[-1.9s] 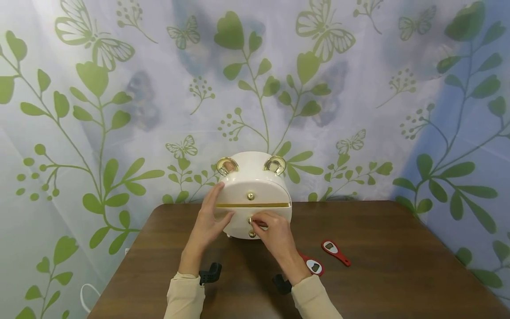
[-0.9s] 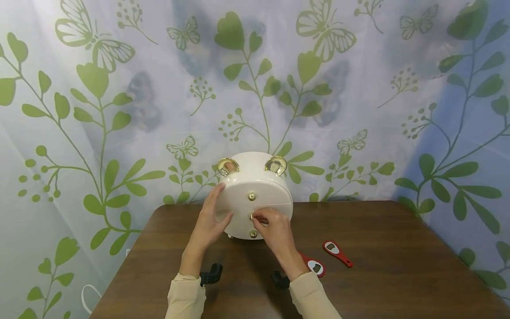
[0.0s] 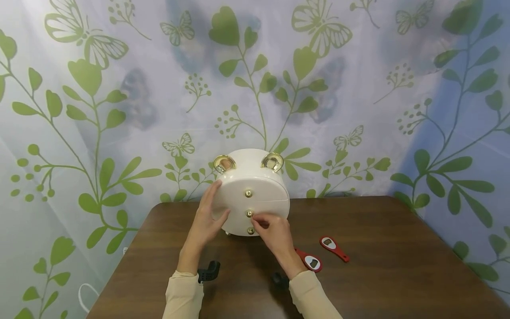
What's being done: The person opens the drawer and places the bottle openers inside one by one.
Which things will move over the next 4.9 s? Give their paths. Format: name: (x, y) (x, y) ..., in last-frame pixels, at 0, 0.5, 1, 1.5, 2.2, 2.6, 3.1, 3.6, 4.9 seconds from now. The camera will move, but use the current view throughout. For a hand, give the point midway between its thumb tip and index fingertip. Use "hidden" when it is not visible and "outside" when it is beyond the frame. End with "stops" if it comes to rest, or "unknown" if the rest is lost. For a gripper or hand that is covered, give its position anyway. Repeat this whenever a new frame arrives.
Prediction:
right hand: (255, 221) (257, 230) (256, 232) (255, 232) (253, 232) (253, 233) (252, 236) (252, 232) (252, 239)

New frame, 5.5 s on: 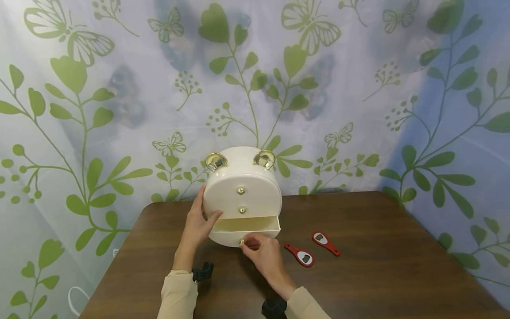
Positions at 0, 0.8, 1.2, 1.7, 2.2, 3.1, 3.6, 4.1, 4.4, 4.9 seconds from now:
red and white bottle opener: (324, 243) (324, 243) (324, 243) (324, 243) (324, 243) (323, 240) (322, 239) (320, 237) (315, 230) (305, 215)
right hand: (245, 245) (252, 236) (277, 221) (309, 214) (322, 220) (322, 235) (322, 236) (320, 233) (314, 227) (304, 211)

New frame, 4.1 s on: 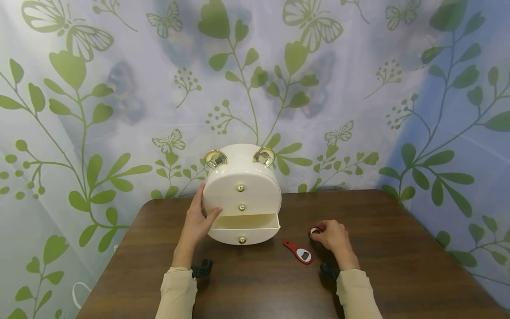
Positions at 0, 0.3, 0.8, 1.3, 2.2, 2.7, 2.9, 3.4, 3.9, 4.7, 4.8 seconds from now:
red and white bottle opener: (319, 235) (314, 228) (305, 213) (295, 208) (273, 207) (263, 209) (260, 210) (256, 215) (234, 228) stops
right hand: (319, 231) (314, 225) (304, 209) (294, 204) (271, 203) (262, 206) (259, 208) (254, 214) (255, 214) (261, 212) (263, 211)

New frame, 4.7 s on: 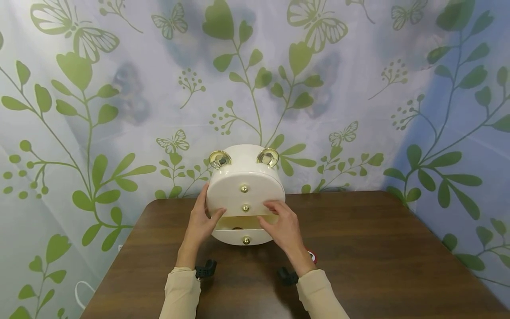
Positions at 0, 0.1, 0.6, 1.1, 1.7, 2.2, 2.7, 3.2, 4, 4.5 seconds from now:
red and white bottle opener: (310, 256) (310, 256) (310, 256) (310, 256) (310, 256) (310, 256) (310, 256) (310, 256) (291, 248) (287, 246)
right hand: (265, 212) (266, 212) (272, 212) (276, 215) (281, 221) (289, 225) (291, 233) (289, 242) (292, 248) (293, 246)

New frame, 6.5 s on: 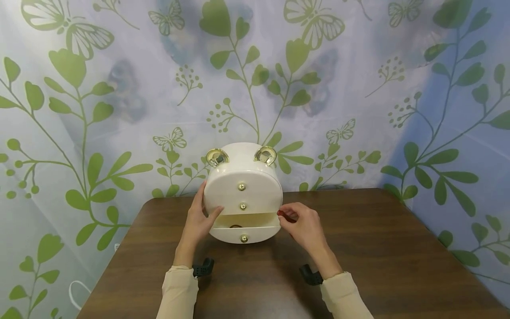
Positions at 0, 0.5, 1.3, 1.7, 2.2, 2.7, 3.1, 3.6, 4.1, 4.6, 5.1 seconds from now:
red and white bottle opener: (285, 216) (283, 212) (273, 209) (270, 211) (266, 214) (263, 216) (246, 218) stops
right hand: (284, 214) (280, 210) (270, 203) (269, 200) (266, 203) (263, 207) (262, 208) (259, 212) (257, 217) (254, 226) (250, 234)

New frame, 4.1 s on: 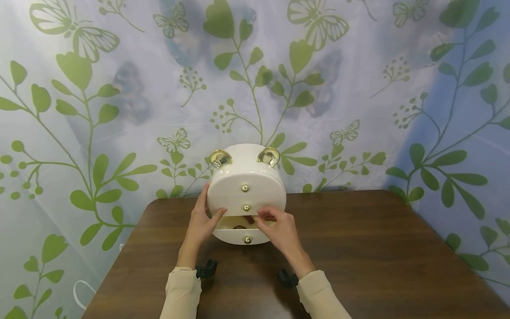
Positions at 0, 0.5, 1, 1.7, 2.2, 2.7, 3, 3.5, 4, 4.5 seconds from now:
white curved bottom drawer with gold knob: (247, 237) (247, 237) (247, 237) (247, 238) (247, 238) (247, 236) (248, 235) (247, 233) (248, 231) (248, 227)
right hand: (260, 218) (257, 227) (253, 235) (253, 241) (253, 242) (252, 241) (253, 239) (252, 237) (252, 235) (252, 230)

